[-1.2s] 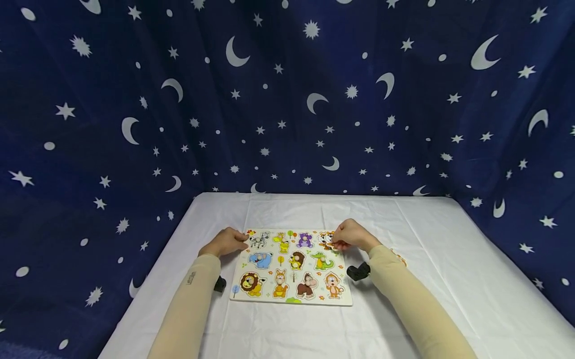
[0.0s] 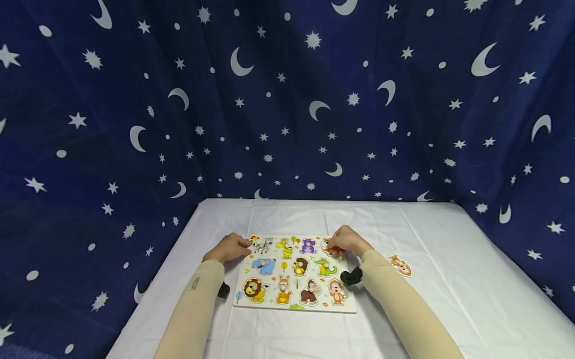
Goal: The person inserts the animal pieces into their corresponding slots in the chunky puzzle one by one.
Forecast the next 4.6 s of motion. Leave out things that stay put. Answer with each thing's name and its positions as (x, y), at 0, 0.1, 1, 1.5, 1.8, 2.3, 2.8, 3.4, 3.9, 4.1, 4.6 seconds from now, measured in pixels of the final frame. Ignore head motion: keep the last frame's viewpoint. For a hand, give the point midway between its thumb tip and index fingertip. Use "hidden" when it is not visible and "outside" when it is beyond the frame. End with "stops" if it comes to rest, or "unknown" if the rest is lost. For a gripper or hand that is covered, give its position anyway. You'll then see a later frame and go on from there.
right hand: (334, 250) (334, 250) (334, 251) (334, 250) (342, 249) (367, 250) (397, 258) (404, 266) stops

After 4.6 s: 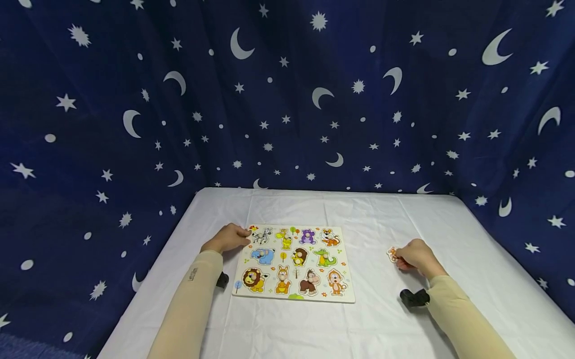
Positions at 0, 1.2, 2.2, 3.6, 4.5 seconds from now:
orange monkey puzzle piece: (397, 257) (384, 262) (369, 265) (353, 271) (339, 282)
right hand: (407, 260) (389, 262) (373, 267) (357, 274) (345, 280)

